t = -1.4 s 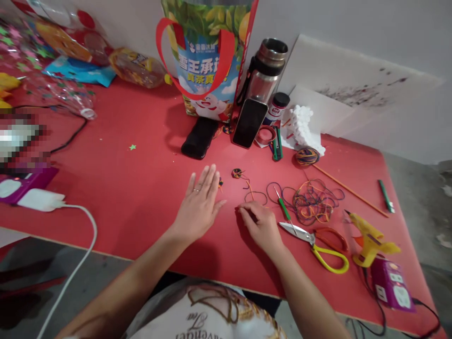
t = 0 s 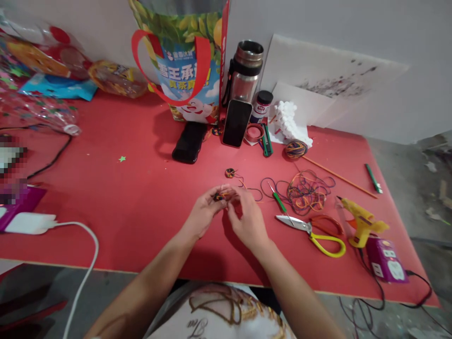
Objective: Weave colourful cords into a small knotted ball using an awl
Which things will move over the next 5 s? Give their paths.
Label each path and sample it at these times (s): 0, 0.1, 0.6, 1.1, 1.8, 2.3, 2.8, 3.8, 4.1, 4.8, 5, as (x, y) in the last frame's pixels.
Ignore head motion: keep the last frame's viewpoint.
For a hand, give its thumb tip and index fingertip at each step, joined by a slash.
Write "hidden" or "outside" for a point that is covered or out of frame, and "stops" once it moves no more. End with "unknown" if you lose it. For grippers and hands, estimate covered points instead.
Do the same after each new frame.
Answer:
small knotted cord ball: (221, 196) (223, 196) (224, 202) (223, 201) (222, 200) (229, 207) (228, 202) (230, 204) stops
left hand: (231, 199)/(229, 187) (231, 203)/(232, 189) (235, 205)/(237, 200) (232, 204)/(231, 188) (231, 201)/(226, 198) (233, 203)/(229, 200) (230, 200)/(225, 197) (226, 201)/(229, 200) (228, 202)/(230, 201) (227, 204)/(228, 204) (228, 205)/(228, 205)
right hand: (231, 202)/(227, 187) (237, 203)/(234, 186) (234, 200)/(224, 197) (231, 208)/(220, 201) (242, 197)/(236, 195) (243, 197)/(238, 194) (229, 203)/(230, 199) (230, 205)/(232, 201) stops

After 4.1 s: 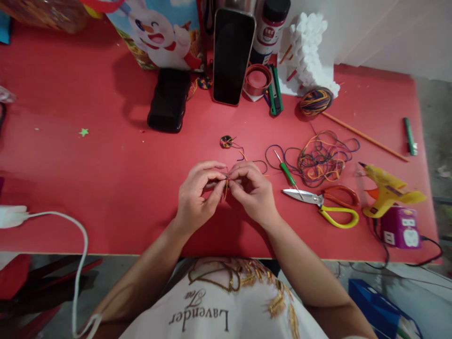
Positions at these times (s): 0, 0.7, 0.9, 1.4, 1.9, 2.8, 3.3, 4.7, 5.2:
right hand: (230, 182)/(231, 182) (229, 184)/(231, 183) (228, 183)/(231, 182) (228, 183)/(230, 183) (228, 183)/(230, 183) (230, 184)/(231, 188) (231, 185)/(230, 188) (230, 178)/(236, 172) (230, 177)/(236, 170)

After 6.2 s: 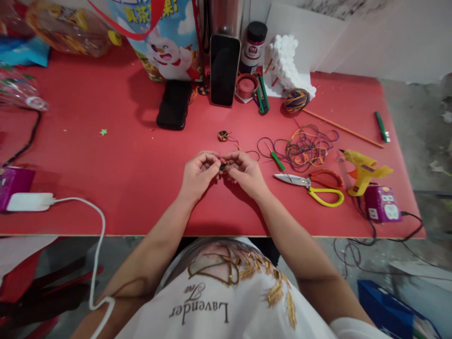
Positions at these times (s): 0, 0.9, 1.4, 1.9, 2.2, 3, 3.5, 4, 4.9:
scissors with yellow and red handles: (310, 184) (310, 184) (309, 185) (309, 199) (312, 207) (259, 201) (255, 200) stops
left hand: (223, 163)/(218, 166) (223, 163)/(223, 164) (220, 169)/(228, 151) (222, 166)/(225, 164) (223, 173)/(227, 164) (222, 166)/(221, 167) stops
right hand: (223, 169)/(225, 159) (242, 166)/(238, 163) (322, 191)/(317, 176) (314, 208)/(306, 191) (315, 217)/(309, 201) (270, 201)/(247, 206) (264, 204)/(244, 208) (263, 206)/(243, 209) (261, 207)/(241, 207)

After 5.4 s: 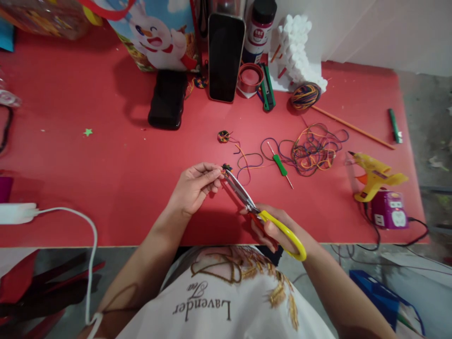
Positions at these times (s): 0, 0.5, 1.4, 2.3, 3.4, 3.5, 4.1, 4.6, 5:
right hand: (264, 223)/(242, 215) (263, 222)/(241, 214) (264, 224)/(240, 213) (261, 223)/(238, 214) (260, 223)/(238, 214) (261, 222)/(238, 213) (256, 221)/(238, 215) (249, 225)/(239, 214) (247, 226)/(238, 215)

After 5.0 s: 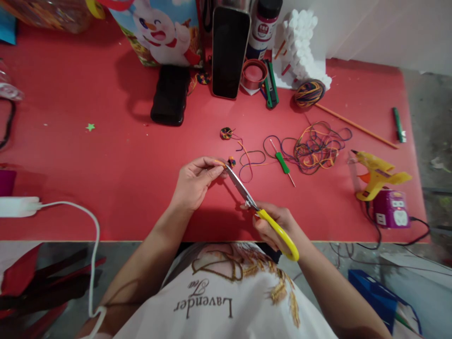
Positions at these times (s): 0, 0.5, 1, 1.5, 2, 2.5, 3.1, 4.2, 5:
small knotted cord ball: (231, 162) (228, 163) (236, 179) (246, 179) (242, 177) (241, 178) (244, 176) (247, 167) (244, 165)
scissors with yellow and red handles: (256, 209) (271, 216) (317, 190) stops
left hand: (226, 168)/(219, 167) (221, 163)/(214, 163) (232, 171)/(223, 168) (247, 173)/(240, 169) (245, 173)/(240, 173) (244, 175)/(239, 177) (243, 171)/(241, 172) (244, 171)/(241, 168) (244, 173)/(241, 165)
right hand: (250, 222)/(240, 212) (261, 230)/(255, 212) (319, 196)/(322, 186) (253, 173)/(248, 174) (247, 168)/(246, 171) (250, 170)/(247, 174) (268, 156)/(272, 140) (250, 173)/(246, 176) (248, 174)/(245, 178)

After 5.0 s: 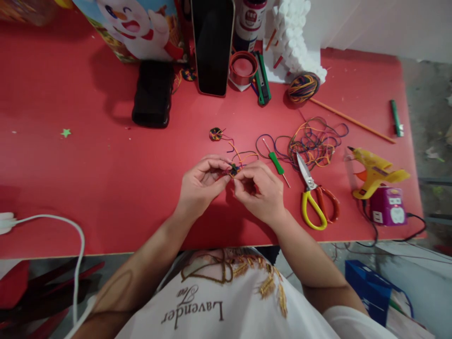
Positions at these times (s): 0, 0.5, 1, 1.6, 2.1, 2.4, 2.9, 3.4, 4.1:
small knotted cord ball: (234, 169) (234, 167) (233, 168) (233, 169) (232, 181) (232, 185) (241, 174) stops
left hand: (234, 179)/(230, 169) (230, 175)/(228, 171) (226, 171)/(223, 172) (227, 171)/(224, 170) (229, 177)/(227, 180) (229, 180)/(227, 181) (246, 168)/(244, 159) (240, 175)/(246, 150) (239, 177)/(254, 177)
right hand: (239, 179)/(236, 184) (241, 176)/(239, 180) (243, 175)/(242, 179) (243, 175)/(242, 180) (242, 184)/(244, 192) (242, 187)/(244, 193) (242, 178)/(247, 172) (244, 176)/(243, 169) (249, 170)/(250, 171)

